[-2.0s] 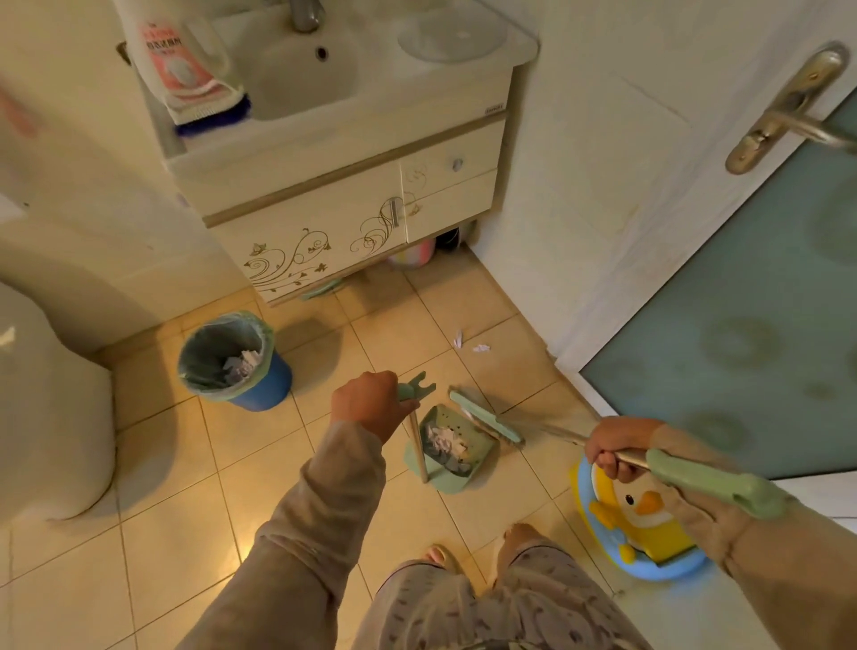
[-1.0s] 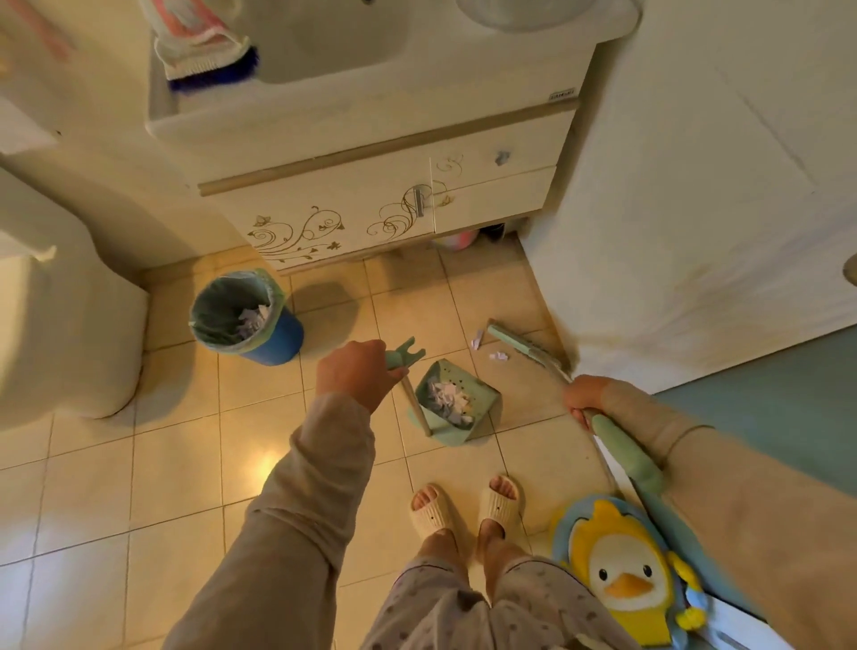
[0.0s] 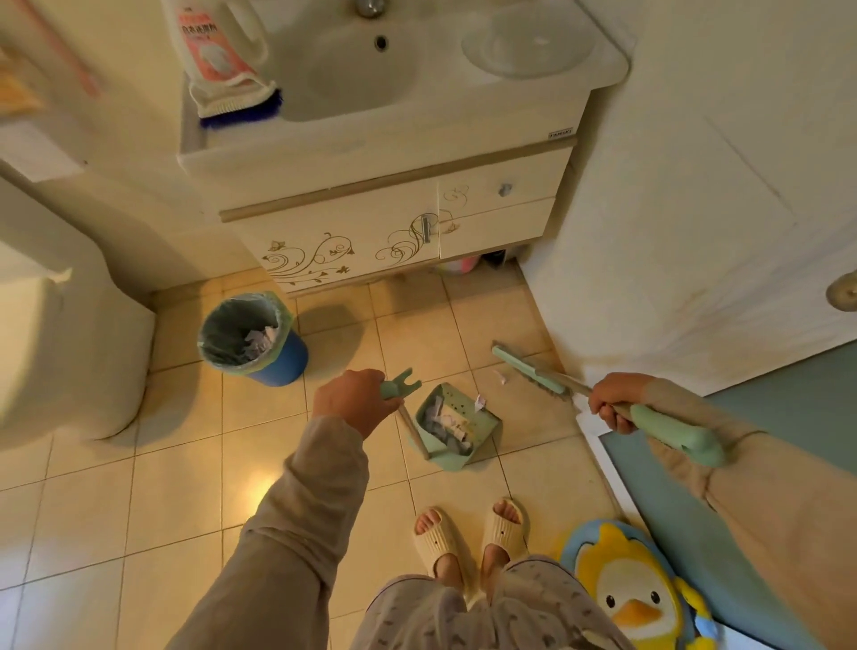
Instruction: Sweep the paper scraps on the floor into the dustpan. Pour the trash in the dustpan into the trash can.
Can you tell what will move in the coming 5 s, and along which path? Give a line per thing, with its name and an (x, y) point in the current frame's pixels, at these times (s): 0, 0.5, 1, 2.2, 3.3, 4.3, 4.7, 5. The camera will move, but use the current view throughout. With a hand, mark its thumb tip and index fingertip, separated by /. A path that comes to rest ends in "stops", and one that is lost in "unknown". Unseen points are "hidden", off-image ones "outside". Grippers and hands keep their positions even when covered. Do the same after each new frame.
green long-handled dustpan: (453, 429) (447, 424) (436, 424) (429, 453) (182, 609) (4, 513) outside (51, 392)
green broom with metal shaft: (573, 383) (551, 424) (544, 389) (534, 394) (334, 514) (276, 460) (261, 462) (270, 476)
pile of white paper scraps: (446, 422) (444, 419) (435, 416) (427, 448) (172, 616) (3, 514) outside (69, 392)
left hand: (401, 390)/(380, 389) (408, 378)/(388, 379) (405, 382)/(384, 381) (375, 468)/(361, 487) outside (9, 613)/outside (76, 558)/(34, 585) (128, 557)/(117, 546)
right hand: (598, 412)/(601, 409) (581, 452)/(581, 446) (571, 423)/(566, 425) (583, 403)/(582, 399) (352, 522)/(349, 529) (294, 486)/(295, 495) (262, 487)/(270, 499) (278, 507)/(287, 520)

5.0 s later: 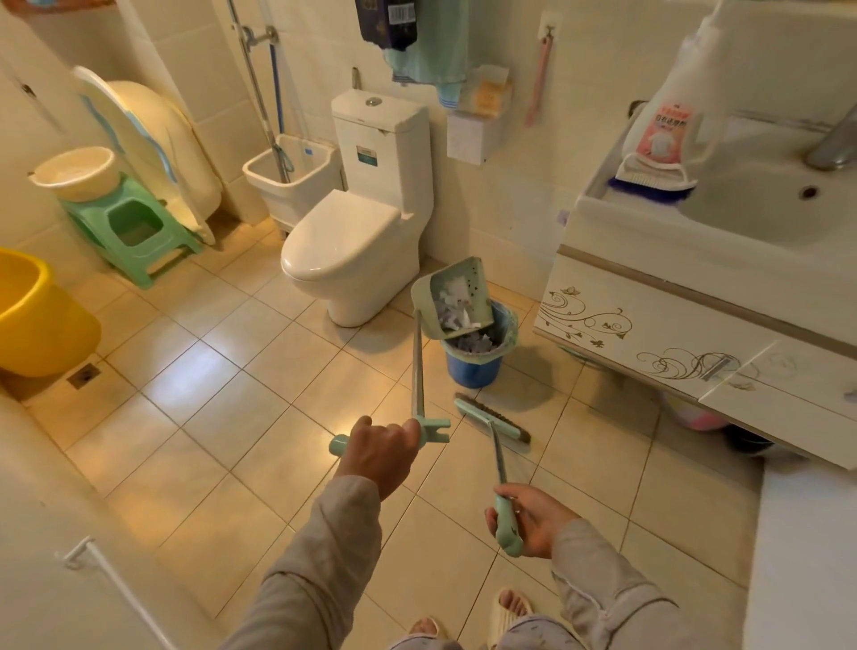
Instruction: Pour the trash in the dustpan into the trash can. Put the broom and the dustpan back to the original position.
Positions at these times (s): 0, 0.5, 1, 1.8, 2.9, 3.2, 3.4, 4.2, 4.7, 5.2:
green long-handled dustpan: (451, 302) (467, 318) (472, 329) (482, 328) (484, 331) (485, 320) (490, 321) (436, 327) (376, 501) (384, 541)
green broom with metal shaft: (499, 462) (502, 472) (509, 475) (512, 478) (519, 486) (520, 484) (520, 488) (522, 484) (510, 464) (504, 449)
pile of white paper scraps: (454, 308) (463, 337) (463, 346) (475, 349) stops
left hand: (407, 432)/(403, 419) (396, 480)/(387, 456) (406, 446)/(402, 425) (407, 476)/(400, 459) (408, 457)/(415, 434) (401, 449)/(419, 423) (403, 481)/(429, 459) (402, 407)/(386, 434) (324, 496)/(318, 540) (326, 563)/(312, 578)
right hand: (487, 489)/(491, 505) (491, 499)/(494, 512) (506, 506)/(514, 517) (505, 522)/(523, 533) (510, 532)/(525, 538) (511, 530)/(527, 534) (509, 535)/(526, 542) (513, 524)/(529, 537) (509, 492)/(512, 508) (506, 461)/(500, 483)

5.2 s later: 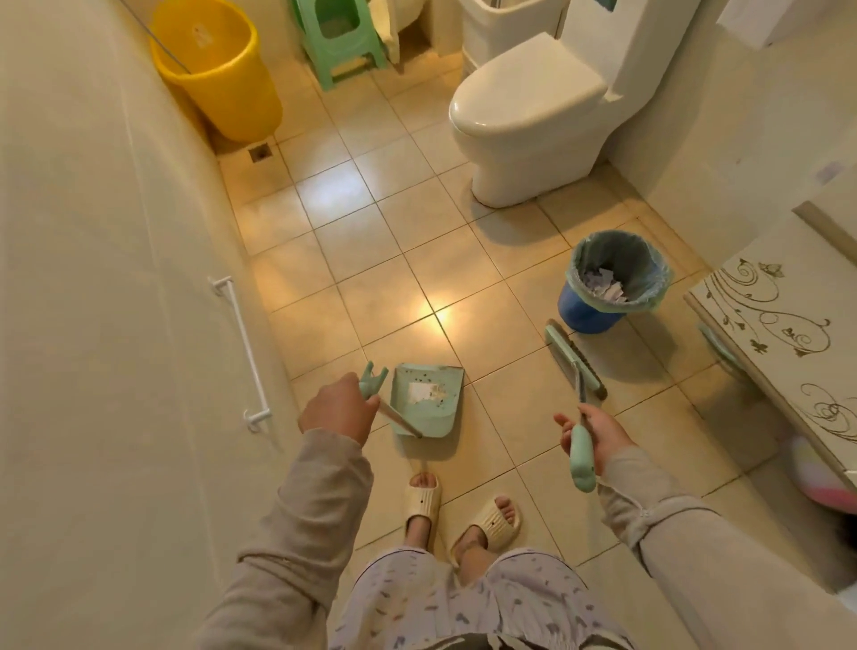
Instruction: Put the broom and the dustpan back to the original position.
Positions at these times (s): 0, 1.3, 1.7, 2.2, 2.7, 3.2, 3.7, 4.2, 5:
green long-handled dustpan: (426, 401) (348, 302) (305, 226) (268, 145) (231, 73) outside outside outside outside
green broom with metal shaft: (580, 391) (462, 280) (432, 235) (349, 111) (311, 48) (309, 3) outside outside outside
left hand: (372, 388)/(357, 393) (289, 307)/(281, 313) (251, 237)/(245, 245) (214, 161)/(208, 171) (185, 83)/(178, 91) outside outside outside outside
right hand: (575, 404)/(557, 418) (478, 291)/(481, 278) (443, 249)/(442, 233) (365, 123)/(363, 109) (324, 57)/(324, 42) (317, 13)/outside outside outside outside

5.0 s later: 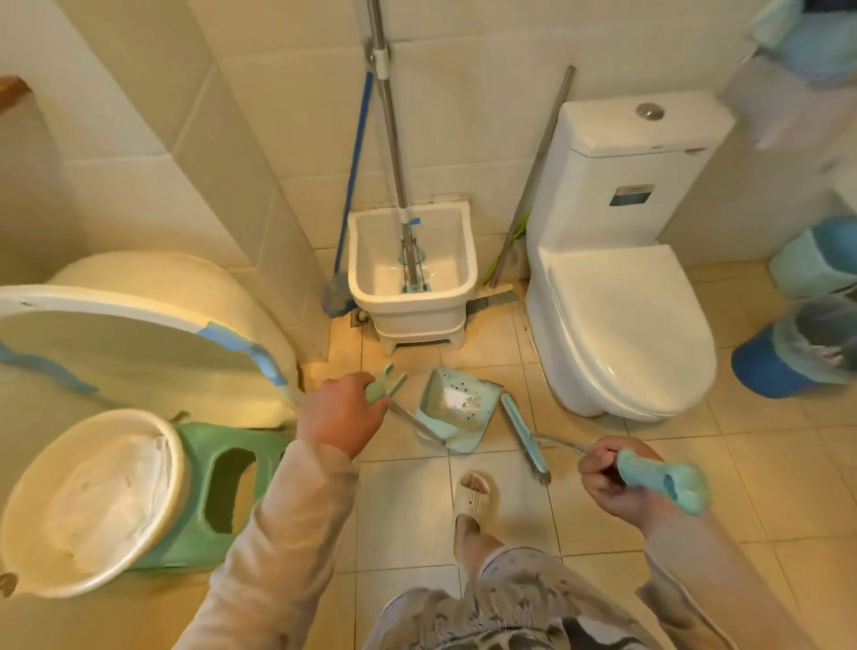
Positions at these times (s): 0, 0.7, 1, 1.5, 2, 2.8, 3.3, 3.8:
green long-handled dustpan: (457, 409) (484, 299) (490, 263) (500, 246) (516, 242) (501, 207) (497, 189) (495, 180)
green broom with metal shaft: (562, 444) (562, 309) (544, 300) (547, 277) (567, 247) (506, 189) (510, 168) (528, 141)
left hand: (389, 389)/(377, 379) (462, 241)/(454, 243) (494, 214)/(498, 211) (516, 182)/(529, 185) (529, 169)/(545, 177) (516, 130)/(525, 133) (523, 99)/(530, 109) (514, 98)/(519, 102)
right hand: (589, 457)/(615, 448) (574, 311)/(601, 336) (556, 312)/(581, 315) (562, 286)/(578, 280) (591, 251)/(608, 253) (526, 183)/(531, 170) (534, 160)/(539, 160) (541, 125)/(539, 108)

